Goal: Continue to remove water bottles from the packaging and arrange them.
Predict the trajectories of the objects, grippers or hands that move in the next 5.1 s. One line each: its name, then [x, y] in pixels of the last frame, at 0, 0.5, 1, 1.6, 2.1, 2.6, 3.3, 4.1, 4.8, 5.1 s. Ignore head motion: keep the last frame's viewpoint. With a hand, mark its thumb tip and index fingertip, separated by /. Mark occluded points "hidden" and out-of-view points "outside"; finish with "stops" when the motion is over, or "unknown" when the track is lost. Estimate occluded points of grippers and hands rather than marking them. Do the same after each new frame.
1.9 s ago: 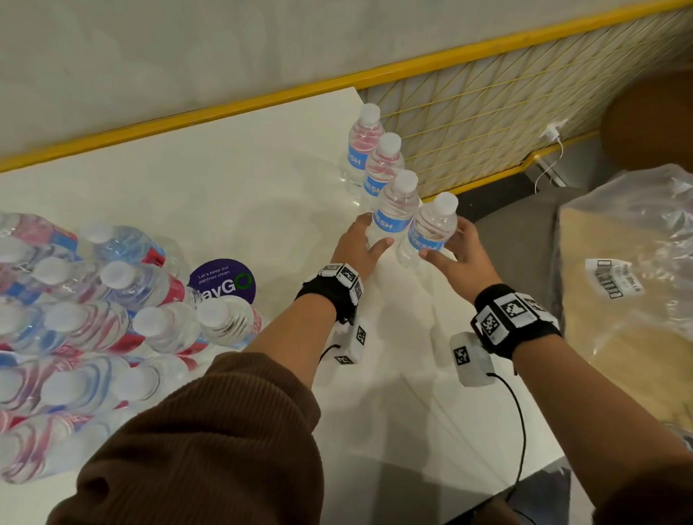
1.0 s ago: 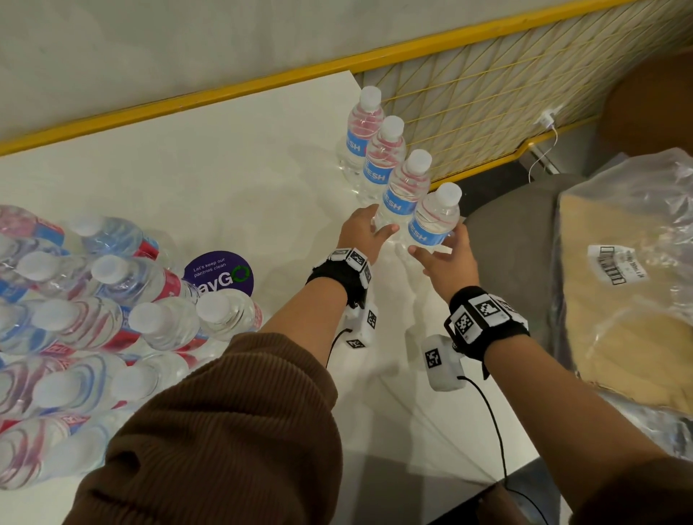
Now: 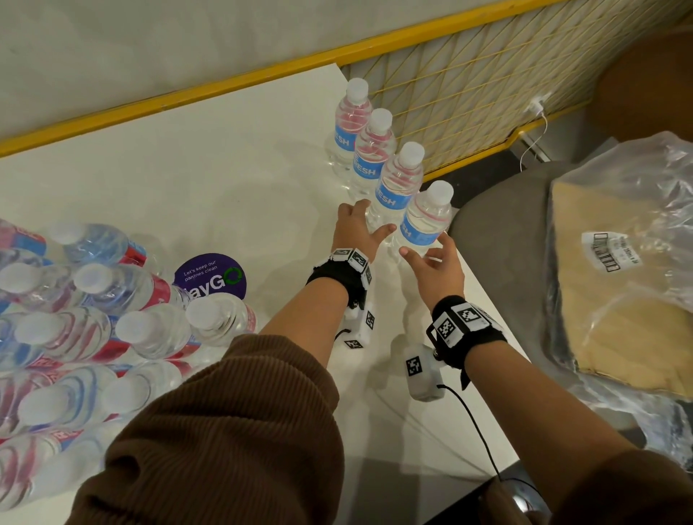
clear water bottle with blue and pink label: [227, 320] [227, 320] [227, 320] [235, 313] [244, 321] [391, 291] [416, 261] [437, 254] stops
clear water bottle with blue and pink label: hidden hidden hidden hidden [281, 409] [426, 333] [464, 294] [473, 297] [474, 295] [464, 293]
left hand: [393, 226]/[367, 204] [386, 225]/[364, 204] [382, 239]/[360, 213] [227, 307]/[232, 274] [249, 321]/[247, 282] [412, 289]/[397, 266] [420, 290]/[398, 262] [439, 286]/[403, 256] [432, 281]/[408, 259] [427, 280]/[405, 259]
right hand: [406, 243]/[433, 229] [408, 244]/[431, 223] [399, 266]/[419, 254] [217, 427]/[218, 356] [278, 416]/[280, 357] [412, 348]/[412, 299] [438, 310]/[458, 277] [445, 316]/[477, 297] [441, 309]/[471, 291] [435, 312]/[462, 289]

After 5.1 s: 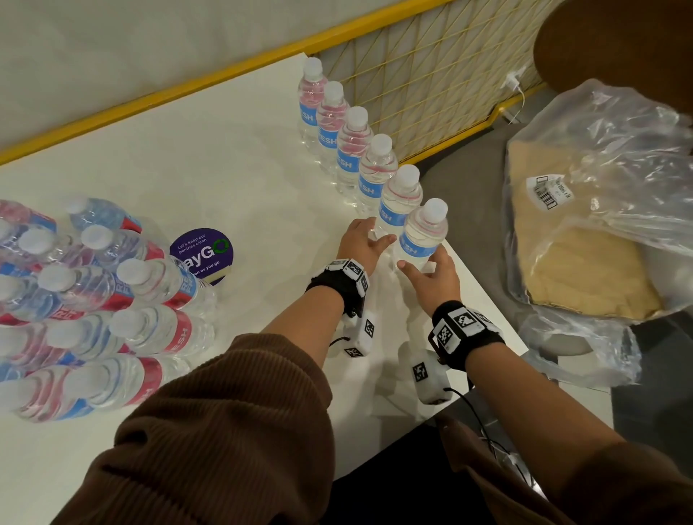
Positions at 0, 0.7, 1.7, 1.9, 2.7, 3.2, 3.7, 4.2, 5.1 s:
clear water bottle with blue and pink label: [166, 330] [166, 330] [177, 328] [204, 321] [266, 168] [269, 155] [279, 136] [285, 135] [286, 127]
clear water bottle with blue and pink label: [130, 379] [130, 379] [157, 386] [196, 381] [303, 189] [295, 167] [298, 154] [302, 155] [303, 148]
left hand: [392, 234]/[373, 219] [328, 271]/[322, 257] [157, 323]/[151, 299] [189, 303]/[178, 295] [262, 174]/[236, 159] [276, 182]/[257, 165] [287, 162]/[277, 146] [291, 161]/[285, 148] [291, 155]/[280, 138]
right hand: [399, 260]/[424, 240] [344, 326]/[354, 325] [139, 410]/[159, 372] [178, 401]/[206, 369] [283, 224]/[320, 195] [295, 196]/[314, 176] [293, 183]/[318, 169] [288, 177]/[322, 163] [300, 174]/[328, 164]

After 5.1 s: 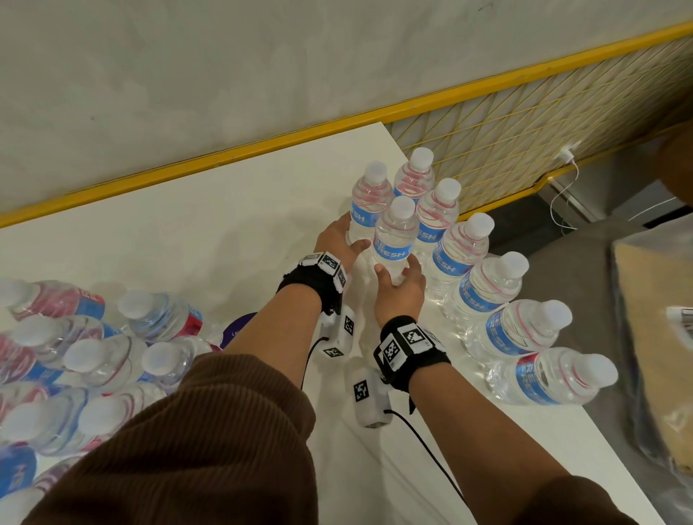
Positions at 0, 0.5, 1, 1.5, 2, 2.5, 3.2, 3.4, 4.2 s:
clear water bottle with blue and pink label: hidden hidden hidden hidden hidden hidden [150, 510] [143, 521] [347, 410]
clear water bottle with blue and pink label: hidden hidden hidden hidden hidden hidden [231, 404] [229, 421] [387, 394]
left hand: [370, 239]/[358, 216] [370, 237]/[359, 215] [372, 236]/[358, 214] [370, 234]/[357, 214] [368, 233]/[356, 214] [350, 236]/[336, 219] [178, 447]/[174, 396] [156, 499]/[149, 448] [362, 408]/[349, 366]
right hand: [383, 264]/[412, 253] [381, 262]/[409, 258] [383, 258]/[411, 255] [382, 257]/[406, 261] [379, 258]/[407, 258] [365, 296]/[372, 293] [199, 471]/[226, 390] [181, 474]/[209, 425] [387, 437]/[403, 374]

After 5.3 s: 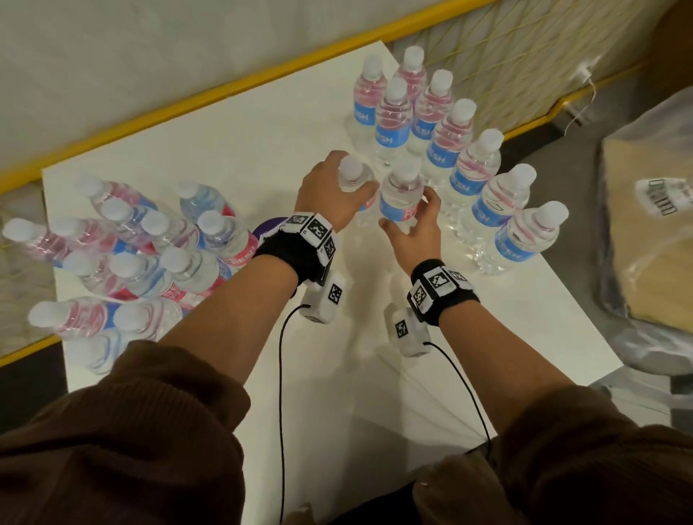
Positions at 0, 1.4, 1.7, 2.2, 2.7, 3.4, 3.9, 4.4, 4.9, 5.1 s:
clear water bottle with blue and pink label: [356, 192] [403, 161] [406, 159] [409, 154] stops
clear water bottle with blue and pink label: [398, 201] [431, 192] [433, 190] [430, 188] [430, 187] stops
left hand: [376, 180]/[353, 161] [407, 197]/[389, 184] [403, 197]/[385, 183] [403, 192]/[385, 173] [402, 189]/[386, 172] [399, 212]/[387, 193] [417, 222]/[383, 184] [426, 226]/[398, 194] [414, 234]/[388, 203] [407, 237]/[388, 211]
right hand: [387, 220]/[420, 191] [421, 215]/[443, 212] [418, 212]/[447, 214] [418, 212]/[449, 207] [419, 209]/[445, 208] [420, 234]/[432, 232] [486, 268]/[518, 267] [493, 263]/[515, 262] [493, 261]/[520, 264] [461, 276]/[474, 279]

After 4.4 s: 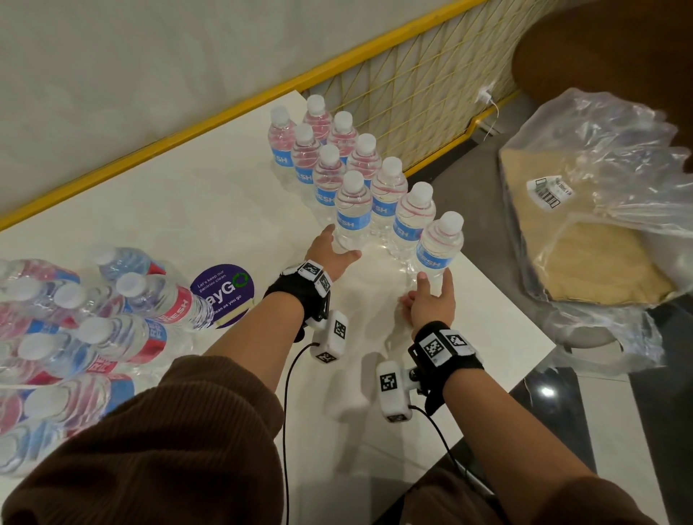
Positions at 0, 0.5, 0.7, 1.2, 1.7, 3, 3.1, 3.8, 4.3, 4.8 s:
clear water bottle with blue and pink label: [135, 339] [135, 339] [135, 339] [143, 345] [151, 352] [352, 264] [352, 264] [350, 274] [358, 281] [360, 265]
clear water bottle with blue and pink label: [168, 300] [168, 300] [168, 300] [168, 300] [186, 318] [394, 277] [394, 276] [396, 279] [400, 282] [405, 284]
left hand: [358, 250]/[329, 225] [348, 259]/[321, 234] [340, 264]/[320, 242] [143, 310]/[136, 288] [137, 332]/[119, 313] [363, 288]/[337, 260] [363, 287]/[338, 258] [370, 304]/[341, 266] [361, 314]/[347, 279] [371, 294]/[344, 263]
right hand: [423, 274]/[444, 269] [422, 272]/[449, 270] [398, 291]/[412, 291] [191, 326]/[198, 290] [171, 324]/[164, 299] [373, 298]/[402, 277] [374, 299]/[404, 276] [377, 300]/[405, 280] [382, 307]/[412, 280] [373, 301]/[417, 285]

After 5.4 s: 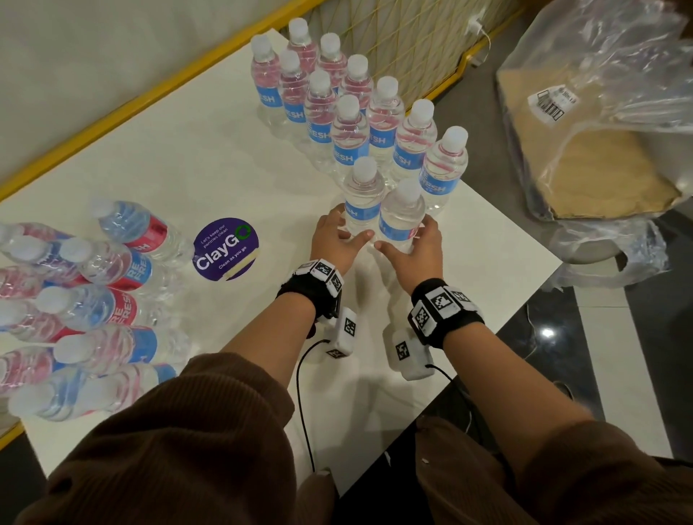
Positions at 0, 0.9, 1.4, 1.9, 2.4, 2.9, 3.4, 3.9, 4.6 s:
clear water bottle with blue and pink label: [362, 201] [369, 183] [370, 175] [372, 171] stops
clear water bottle with blue and pink label: [400, 220] [405, 204] [404, 195] stops
clear water bottle with blue and pink label: [119, 346] [119, 346] [119, 346] [119, 346] [119, 346] [119, 346] [94, 373] [173, 328] [266, 197]
clear water bottle with blue and pink label: [137, 385] hidden hidden hidden hidden hidden [140, 386] [245, 315] [304, 200]
left hand: [371, 230]/[345, 205] [372, 213]/[349, 203] [371, 204]/[351, 197] [374, 201]/[354, 195] [369, 208]/[349, 193] [205, 258]/[205, 246] [59, 353]/[56, 331] [138, 321]/[133, 295] [253, 192]/[239, 150]
right hand: [378, 241]/[415, 215] [398, 233]/[422, 221] [391, 223]/[417, 217] [392, 220]/[418, 218] [394, 221]/[420, 220] [252, 294]/[254, 287] [107, 436]/[118, 364] [224, 336]/[230, 289] [302, 222]/[307, 169]

